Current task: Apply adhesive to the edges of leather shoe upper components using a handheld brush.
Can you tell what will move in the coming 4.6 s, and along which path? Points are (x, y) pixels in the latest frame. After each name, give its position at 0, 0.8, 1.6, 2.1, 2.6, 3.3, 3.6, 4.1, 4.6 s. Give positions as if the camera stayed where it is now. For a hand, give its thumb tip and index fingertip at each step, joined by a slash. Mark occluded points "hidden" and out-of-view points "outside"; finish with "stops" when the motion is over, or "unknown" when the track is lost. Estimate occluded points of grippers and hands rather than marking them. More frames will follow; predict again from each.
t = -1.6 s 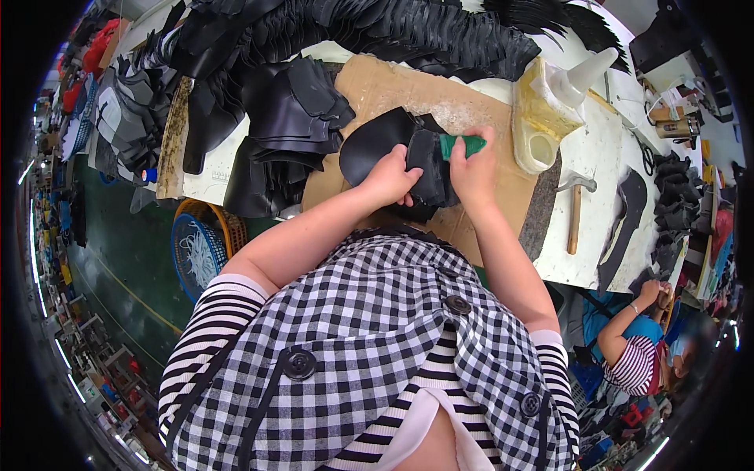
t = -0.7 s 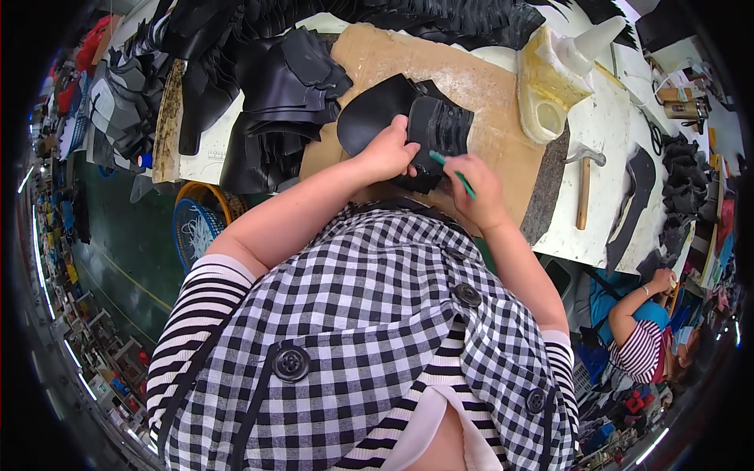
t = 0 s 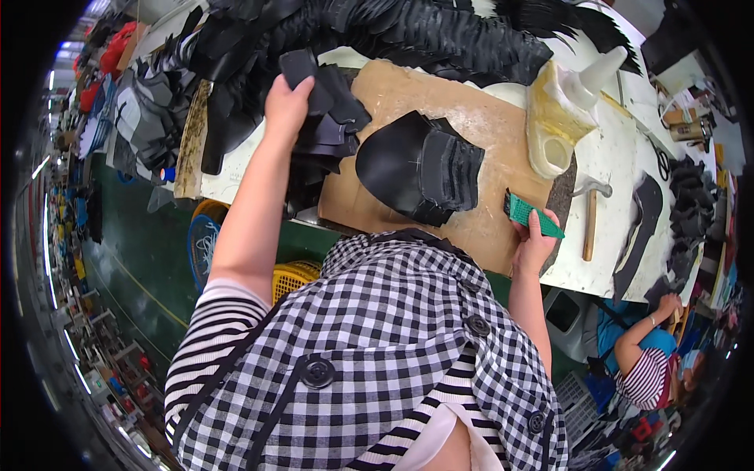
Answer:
green glue brush: (533, 215) (587, 201) (580, 176) (461, 150) (453, 206) (464, 182) (466, 152) (508, 190) (515, 192)
black leather upper piece: (300, 82) (347, 133) (396, 161) (393, 159) (390, 158) (392, 159) (392, 158) (392, 177) hidden
left hand: (312, 78)/(306, 75) (348, 141)/(342, 120) (426, 174)/(417, 161) (426, 174)/(413, 162) (425, 173)/(414, 162) (422, 183)/(418, 164) (423, 184)/(414, 167) (416, 156)/(405, 136) (424, 163)/(429, 138)
right hand: (535, 211)/(545, 209) (588, 196)/(598, 196) (582, 168)/(590, 166) (463, 151)/(465, 146) (455, 203)/(448, 195) (466, 178)/(470, 174) (468, 151)/(470, 147) (503, 181)/(510, 176) (521, 187)/(527, 184)

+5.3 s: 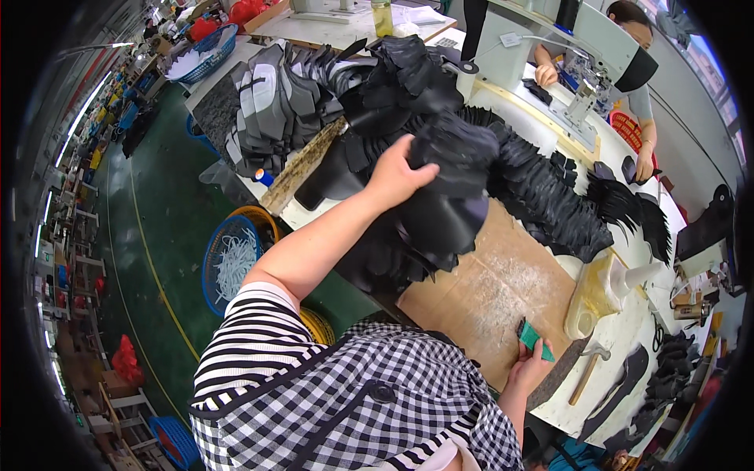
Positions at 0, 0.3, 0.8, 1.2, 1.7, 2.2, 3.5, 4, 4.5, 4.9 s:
green glue brush: (534, 340) (534, 348) (535, 346) (534, 345) (532, 344) (583, 356) (539, 321) (553, 352) (595, 330) (593, 348)
fanned stack of black leather uppers: (445, 188) (409, 88) (379, 96) (389, 93) stops
black leather upper piece: hidden (434, 219) (434, 219) (434, 219) (450, 244) (477, 259) (524, 313) (535, 330) stops
black leather upper piece: hidden hidden hidden hidden hidden hidden (460, 251) (457, 245) (486, 280) (509, 290)
left hand: (435, 169)/(428, 146) (388, 85)/(374, 79) (370, 86)/(327, 81) (433, 159)/(426, 128) (470, 239)/(485, 225) (480, 249)/(487, 224) (511, 317)/(511, 304) (490, 254)/(477, 233) (507, 276)/(505, 253) (526, 305)/(531, 283)
right hand: (543, 341)/(547, 338) (541, 348)/(545, 346) (542, 344)/(546, 343) (541, 344)/(545, 342) (539, 342)/(544, 340) (588, 353)/(593, 354) (543, 320)/(547, 315) (557, 349)/(563, 345) (597, 329)/(603, 325) (599, 345)/(602, 343)

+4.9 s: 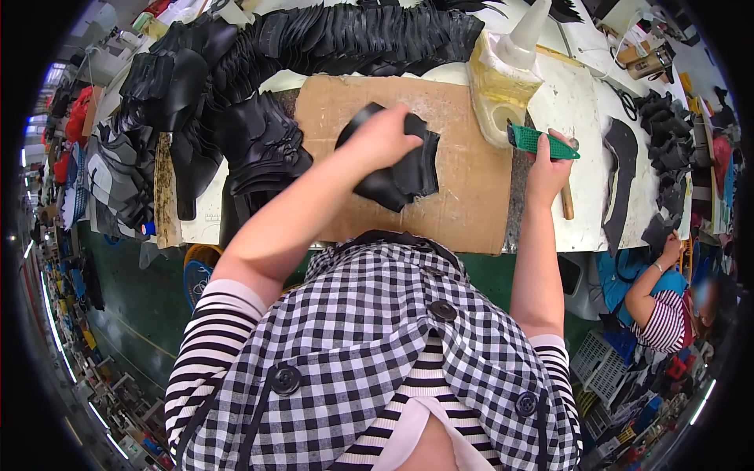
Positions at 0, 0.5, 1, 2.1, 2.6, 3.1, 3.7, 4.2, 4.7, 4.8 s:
green glue brush: (542, 142) (527, 155) (452, 150) (504, 177) (487, 182) (449, 177) (451, 209) (510, 180) (481, 176) (466, 167)
black leather upper piece: (377, 141) (382, 161) (382, 158) (384, 164) hidden hidden hidden hidden hidden hidden
black leather upper piece: (251, 130) (251, 130) (251, 130) (251, 103) (376, 153) (377, 159) (371, 156) (380, 165) hidden hidden
black leather upper piece: hidden hidden hidden hidden (255, 131) (255, 131) (255, 131) (252, 113) (376, 159) (378, 160)
left hand: (413, 144)/(404, 118) (415, 158)/(403, 140) (413, 182)/(402, 151) (270, 114)/(258, 113) (409, 160)/(402, 160) (409, 174)/(398, 174) (402, 169)/(389, 166) (262, 105)/(254, 109) (409, 161)/(395, 161) (411, 161)/(397, 162)
right hand: (546, 135)/(550, 131) (526, 145)/(531, 141) (450, 144)/(452, 137) (507, 170)/(511, 162) (489, 175)/(494, 166) (450, 165)/(450, 158) (458, 207)/(456, 202) (513, 175)/(519, 168) (479, 169)/(484, 161) (465, 162)/(469, 154)

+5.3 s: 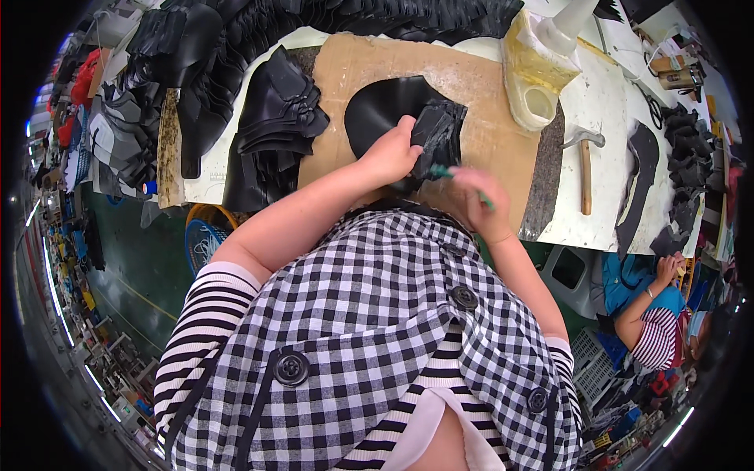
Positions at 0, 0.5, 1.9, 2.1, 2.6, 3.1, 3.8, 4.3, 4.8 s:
green glue brush: (462, 184) (473, 118) (543, 133) (488, 153) (450, 164) (472, 191) (509, 171) (549, 192) (564, 117)
black leather upper piece: (271, 87) (271, 87) (378, 124) (387, 121) (383, 121) (378, 124) (380, 125) (383, 133) (383, 133)
black leather upper piece: hidden hidden (275, 94) (275, 94) (275, 94) (275, 94) (275, 94) (275, 94) (259, 76)
left hand: (420, 147)/(413, 128) (421, 148)/(414, 135) (379, 114)/(377, 109) (421, 138)/(409, 128) (415, 149)/(402, 136) (407, 146)/(398, 134) (408, 146)/(400, 133) (355, 90)/(343, 82) (264, 70)/(264, 64)
right hand: (456, 194)/(448, 185) (471, 121)/(474, 114) (548, 125)/(555, 123) (482, 142)/(493, 138) (455, 153)/(458, 147) (462, 184)/(470, 175) (508, 169)/(501, 154) (550, 186)/(552, 181) (568, 111)/(573, 107)

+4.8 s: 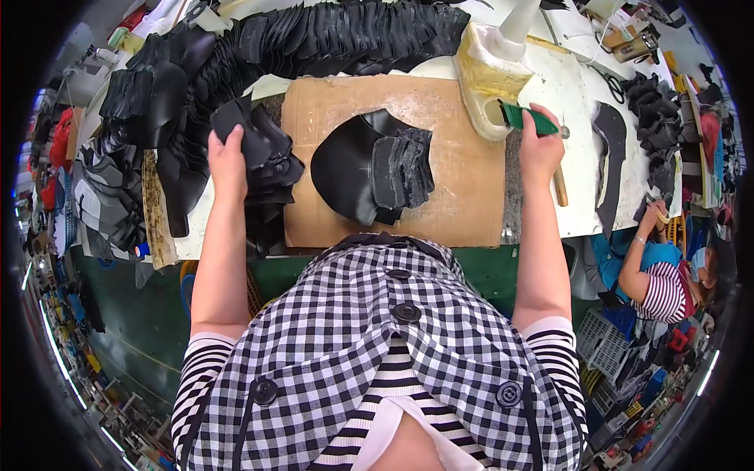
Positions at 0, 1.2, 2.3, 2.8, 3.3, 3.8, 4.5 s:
green glue brush: (527, 120) (416, 162) (456, 168) (447, 167) (420, 172) (405, 141) (423, 194)
black leather upper piece: (233, 132) (346, 167) (343, 178) hidden hidden hidden hidden
black leather upper piece: hidden (249, 150) (247, 140) (334, 183) (339, 172) (336, 170) (331, 173)
left hand: (237, 125)/(236, 118) (380, 176)/(364, 163) (266, 125)/(252, 124) (368, 178)/(355, 167) (378, 182)/(365, 180) (372, 177)/(355, 175) (367, 188)/(357, 181)
right hand: (529, 114)/(534, 109) (416, 155)/(418, 144) (454, 166)/(458, 151) (444, 164)/(451, 151) (415, 168)/(421, 158) (407, 147)/(405, 141) (424, 194)/(423, 187)

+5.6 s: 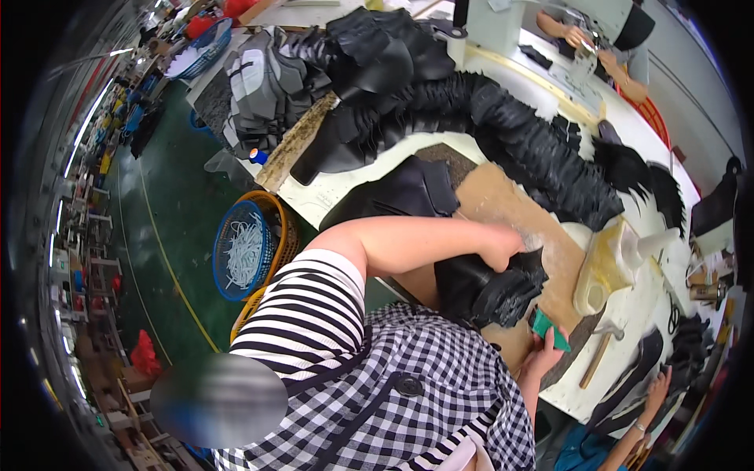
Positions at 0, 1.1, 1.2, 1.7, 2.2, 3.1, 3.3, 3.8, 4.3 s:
green glue brush: (548, 330) (544, 335) (547, 333) (550, 328) (572, 336) (553, 309) (551, 299) (529, 322) (604, 316)
fanned stack of black leather uppers: (490, 286) (394, 53) (390, 53) (408, 60) stops
small stack of black leather uppers: (415, 191) (415, 191) (415, 191) (419, 197) (477, 229) stops
black leather upper piece: (417, 186) (417, 186) (417, 186) (421, 187) (477, 222) (497, 274) stops
black leather upper piece: hidden hidden hidden hidden hidden (480, 218) (480, 218) (480, 218) (470, 204)
left hand: (501, 268)/(513, 260) (385, 60)/(363, 53) (393, 69)/(374, 62) (416, 208)/(434, 193) (480, 246)/(481, 225) (519, 288)/(513, 277) (516, 290)/(511, 280) (513, 287)/(510, 277) (491, 210)/(473, 187)
right hand: (553, 330)/(560, 327) (550, 335)/(557, 333) (553, 331)/(559, 328) (554, 328)/(561, 325) (577, 334)/(586, 334) (561, 305)/(571, 304) (552, 299)/(561, 296) (533, 320)/(541, 314) (601, 314)/(611, 309)

